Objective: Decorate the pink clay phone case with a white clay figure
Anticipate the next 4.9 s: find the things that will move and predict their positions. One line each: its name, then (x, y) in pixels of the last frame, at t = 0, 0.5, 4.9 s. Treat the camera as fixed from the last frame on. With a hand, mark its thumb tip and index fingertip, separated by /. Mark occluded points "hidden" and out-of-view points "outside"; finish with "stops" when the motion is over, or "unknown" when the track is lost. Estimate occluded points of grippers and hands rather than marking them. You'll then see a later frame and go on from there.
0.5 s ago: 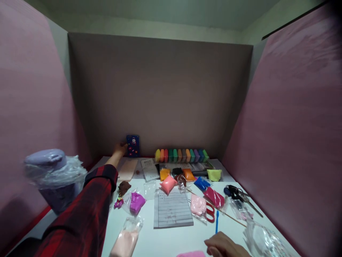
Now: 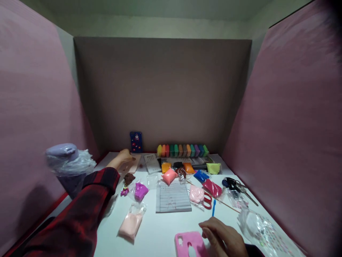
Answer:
left hand: (134, 151)/(132, 149) (139, 157)/(137, 155) (133, 134)/(131, 133)

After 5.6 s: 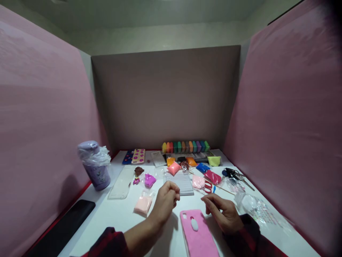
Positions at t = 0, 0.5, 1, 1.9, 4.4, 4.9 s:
blue phone case with clay letters and flower: hidden hidden hidden hidden outside (213, 191)
left hand: (176, 195)/(178, 196) (178, 195)/(181, 195) (183, 194)/(181, 190) (188, 199)/(184, 199) (181, 193)/(182, 195) (181, 195)/(184, 194)
right hand: (206, 199)/(203, 204) (209, 198)/(207, 204) (210, 198)/(208, 204) (210, 201)/(207, 205) outside (222, 195)/(214, 192)

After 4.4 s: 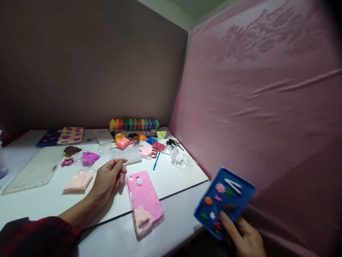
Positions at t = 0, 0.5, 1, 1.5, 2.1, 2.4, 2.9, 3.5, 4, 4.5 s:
blue phone case with clay letters and flower: (224, 202) (154, 153) (140, 155) (140, 159) (141, 158) (140, 158) (141, 160) (141, 159) (144, 154) (143, 153)
left hand: (126, 162)/(127, 163) (126, 163)/(129, 162) (136, 154)/(137, 160) (136, 156)/(140, 159) (134, 157)/(133, 165) (134, 156)/(134, 163) (135, 156)/(134, 165) stops
right hand: (220, 214)/(217, 212) (160, 152)/(156, 155) (151, 153)/(149, 162) (149, 161)/(151, 167) (150, 159)/(149, 165) (150, 160)/(149, 166) (150, 160)/(148, 165) (151, 160)/(151, 165) (154, 156)/(153, 161) (152, 158)/(149, 160)

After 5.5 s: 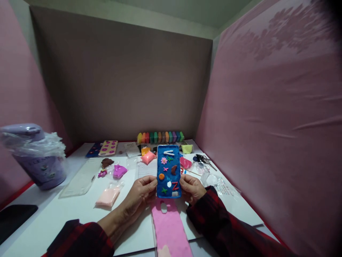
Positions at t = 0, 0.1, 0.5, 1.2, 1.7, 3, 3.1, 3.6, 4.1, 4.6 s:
blue phone case with clay letters and flower: (168, 171) (169, 171) (166, 176) (166, 177) (166, 177) (166, 180) (167, 180) (163, 179) (165, 180) (168, 183)
left hand: (161, 179)/(158, 187) (161, 179)/(159, 185) (159, 176)/(159, 181) (158, 177)/(158, 183) (157, 176)/(158, 184) (157, 175)/(160, 180) (158, 175)/(160, 181) (156, 174)/(154, 182) (156, 174)/(156, 183) (159, 176)/(157, 185)
right hand: (179, 179)/(179, 183) (179, 178)/(178, 182) (177, 182)/(178, 186) (177, 183)/(177, 187) (177, 181)/(177, 185) (177, 179)/(174, 183) (177, 179)/(175, 184) (178, 176)/(172, 179) (176, 180)/(176, 184) (176, 180)/(175, 184)

